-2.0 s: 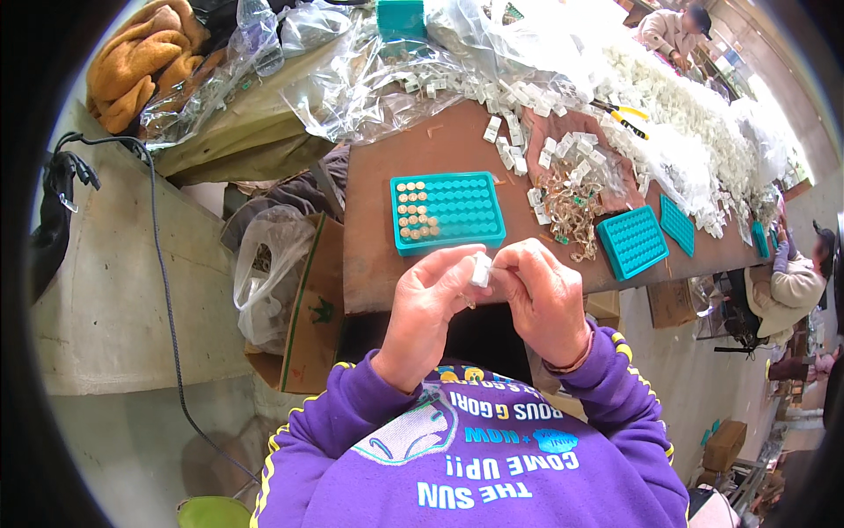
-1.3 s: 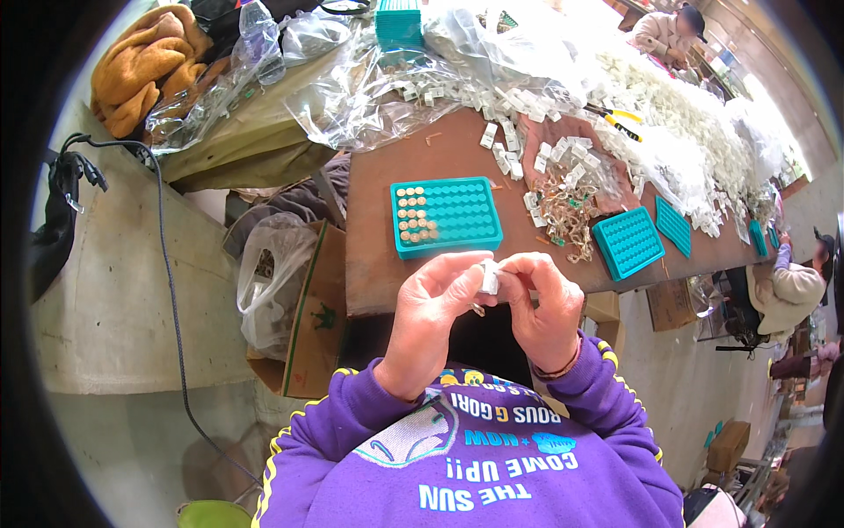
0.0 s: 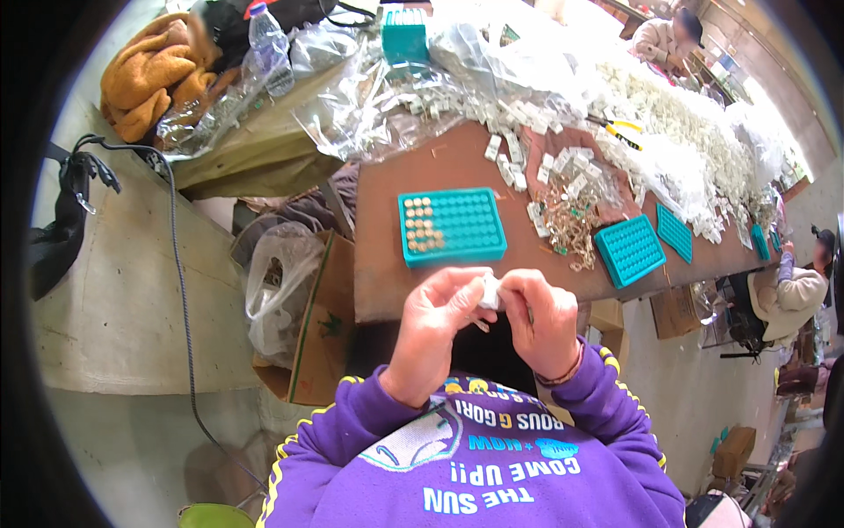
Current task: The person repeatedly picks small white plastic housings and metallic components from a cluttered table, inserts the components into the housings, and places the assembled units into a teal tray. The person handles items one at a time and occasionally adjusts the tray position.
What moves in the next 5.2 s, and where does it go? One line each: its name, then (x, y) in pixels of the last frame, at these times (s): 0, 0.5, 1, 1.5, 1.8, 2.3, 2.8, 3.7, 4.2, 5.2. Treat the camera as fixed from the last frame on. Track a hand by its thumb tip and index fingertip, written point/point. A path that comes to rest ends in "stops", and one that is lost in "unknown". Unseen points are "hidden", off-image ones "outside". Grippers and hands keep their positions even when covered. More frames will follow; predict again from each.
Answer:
white plastic housing with wire: (489, 293) (507, 297) (536, 294) hidden hidden hidden hidden hidden hidden hidden
white hinged plastic housing: hidden hidden hidden hidden hidden (424, 185) (459, 217) (433, 233) (426, 248) (454, 257)
coiled LED wire with small circuit board: hidden hidden hidden hidden hidden hidden (542, 179) (481, 266) (479, 251) (504, 284)
left hand: (473, 284)/(487, 275) (495, 292)/(504, 281) (533, 288)/(536, 278) (487, 142)/(483, 134) (482, 123)/(486, 109) (390, 164)/(409, 171) (462, 211)/(469, 184) (470, 230)/(477, 226) (463, 246)/(469, 237) (461, 261)/(464, 236)
right hand: (504, 291)/(507, 289) (518, 295)/(521, 293) (541, 291)/(546, 283) (582, 303)/(578, 298) (581, 300)/(580, 296) (529, 194)/(540, 191) (553, 171)/(546, 172) (490, 274)/(474, 274) (478, 286)/(469, 292) (507, 265)/(502, 255)

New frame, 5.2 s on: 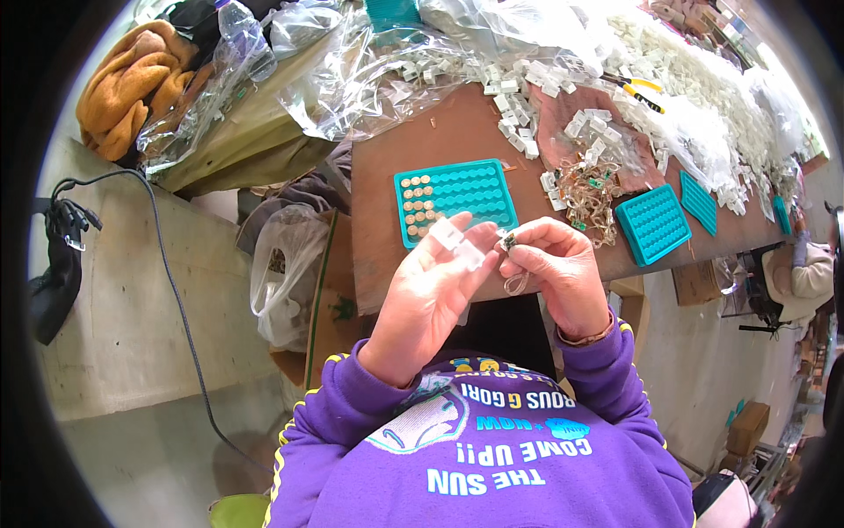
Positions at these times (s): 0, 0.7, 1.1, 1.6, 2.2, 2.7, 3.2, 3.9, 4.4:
white hinged plastic housing: (458, 244) (470, 238) (483, 255) (476, 246) (475, 249) (457, 248) (388, 234) (405, 230) (408, 228)
coiled LED wire with small circuit board: (514, 273) (498, 302) (501, 313) (508, 301) (530, 296) (471, 291) (416, 287) (424, 284) (423, 282)
left hand: (464, 250)/(468, 217) (476, 269)/(462, 257) (486, 285)/(474, 273) (478, 267)/(467, 256) (471, 271)/(463, 262) (433, 254)/(448, 256) (381, 249)/(377, 242) (392, 245)/(394, 235) (395, 242)/(396, 234)
right hand: (517, 251)/(512, 240) (496, 266)/(488, 264) (499, 282)/(499, 282) (499, 265)/(495, 275) (499, 283)/(498, 278) (467, 291)/(457, 268) (456, 224)/(459, 210) stops

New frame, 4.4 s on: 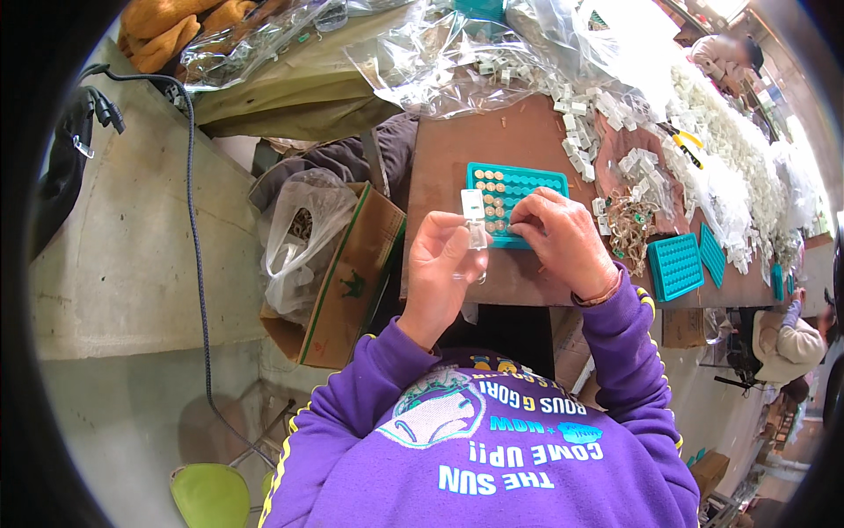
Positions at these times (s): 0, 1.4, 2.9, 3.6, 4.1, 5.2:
white hinged plastic housing: (475, 219) (469, 221) (470, 217) (545, 258) (570, 270) (474, 233)
coiled LED wire with small circuit board: (479, 276) (478, 279) (468, 279) (538, 298) (553, 309) (466, 266)
left hand: (459, 230)/(459, 222) (449, 229)/(454, 221) (456, 232)/(459, 228) (527, 237)/(558, 240) (560, 267)/(564, 255) (455, 234)/(461, 221)
right hand: (518, 224)/(520, 218) (514, 235)/(509, 212) (490, 255)/(483, 222) (548, 273)/(556, 249) (571, 274)/(578, 261) (596, 142)/(595, 138)

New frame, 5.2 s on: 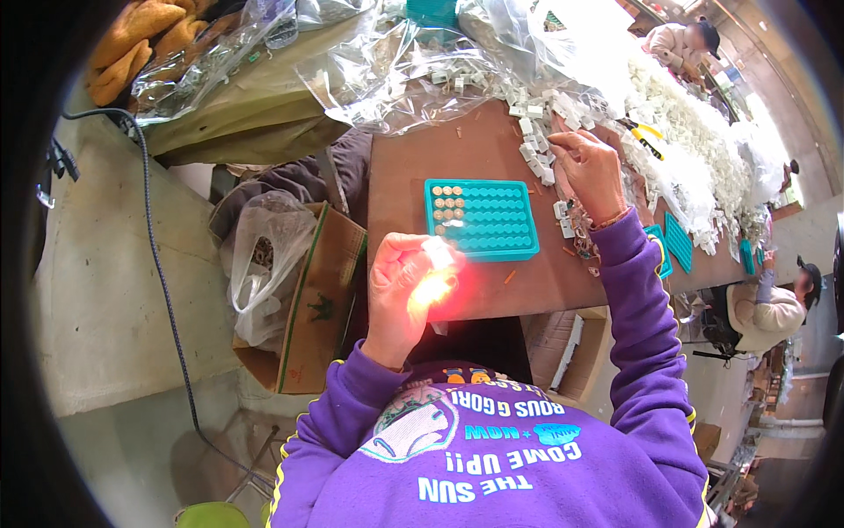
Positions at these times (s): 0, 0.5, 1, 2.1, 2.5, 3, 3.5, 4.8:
white hinged plastic housing: (438, 252) (434, 265) (433, 263) (495, 277) (503, 284) (508, 287) (509, 291) hidden
coiled LED wire with small circuit board: (433, 286) (439, 292) (446, 289) (480, 312) (489, 317) (493, 321) (493, 321) hidden
left hand: (419, 255)/(423, 241) (417, 266)/(417, 249) (418, 261)/(419, 255) (480, 272)/(489, 260) (493, 279)/(498, 268) (494, 276)/(502, 268) (504, 281)/(508, 275) (502, 91)/(503, 75)
right hand: (555, 145)/(554, 141) (536, 183)/(532, 181) (525, 178)/(524, 176) (511, 272)/(514, 264) (512, 281)/(516, 276) (525, 280)/(530, 278) (526, 287)/(530, 285) (588, 209)/(585, 196)

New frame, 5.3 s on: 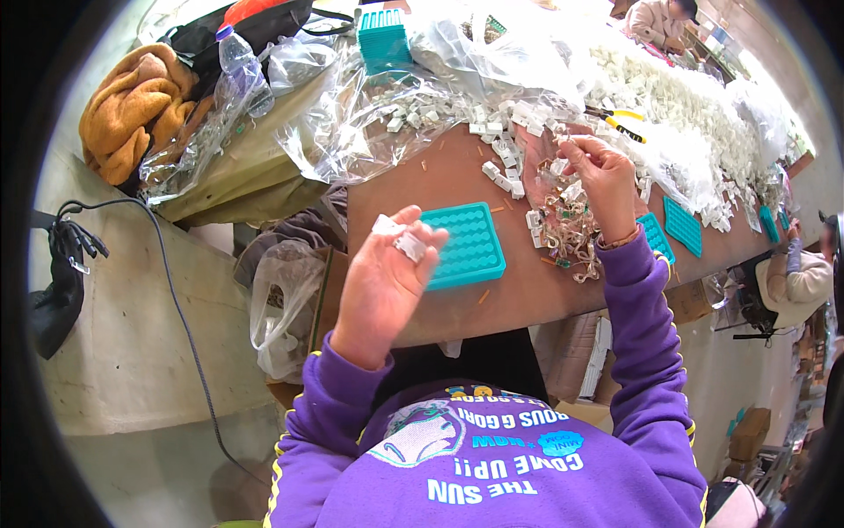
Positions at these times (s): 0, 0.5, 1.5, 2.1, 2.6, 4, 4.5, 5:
white hinged plastic housing: (400, 238) (447, 272) (440, 287) (456, 283) (463, 287) (467, 290) (479, 294) (504, 340)
coiled LED wire with small circuit board: (554, 158) (514, 229) (506, 337) (512, 345) (511, 350) (519, 341) (520, 349) (524, 410)
left hand: (394, 230)/(413, 209) (494, 271)/(482, 240) (483, 291)/(485, 277) (487, 285)/(501, 285) (497, 293)/(508, 292) (482, 306)/(485, 281) (488, 318)/(476, 280) (503, 367)/(494, 348)
right hand: (563, 145)/(560, 148) (526, 221)/(508, 227) (502, 301)/(493, 301) (504, 306)/(497, 307) (507, 310)/(503, 317) (507, 301)/(500, 304) (502, 319)/(500, 315) (503, 370)/(512, 345)

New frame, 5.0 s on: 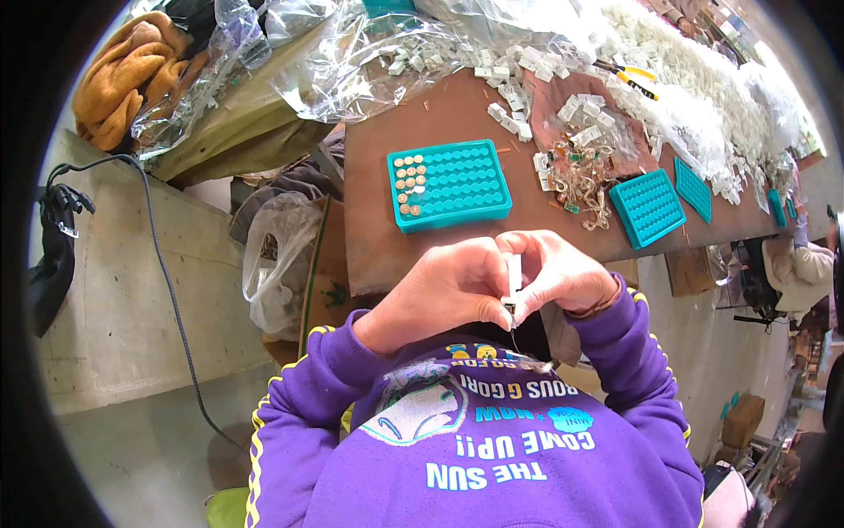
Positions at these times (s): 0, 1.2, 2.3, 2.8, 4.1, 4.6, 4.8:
white hinged plastic housing: (510, 281) (404, 212) (387, 191) (392, 194) stops
coiled LED wire with small circuit board: (530, 362) (447, 267) (410, 255) stops
left hand: (509, 312)/(499, 290) (388, 222)/(397, 217) (369, 203)/(380, 195) (383, 210)/(384, 202) (370, 203)/(379, 198) (373, 203)/(380, 197) (381, 204)/(384, 198)
right hand: (509, 315)/(519, 288) (470, 224)/(466, 213) (420, 158)/(417, 154) (405, 201)/(402, 197) (424, 174)/(419, 167) (418, 180)/(411, 167) (399, 198)/(391, 188)

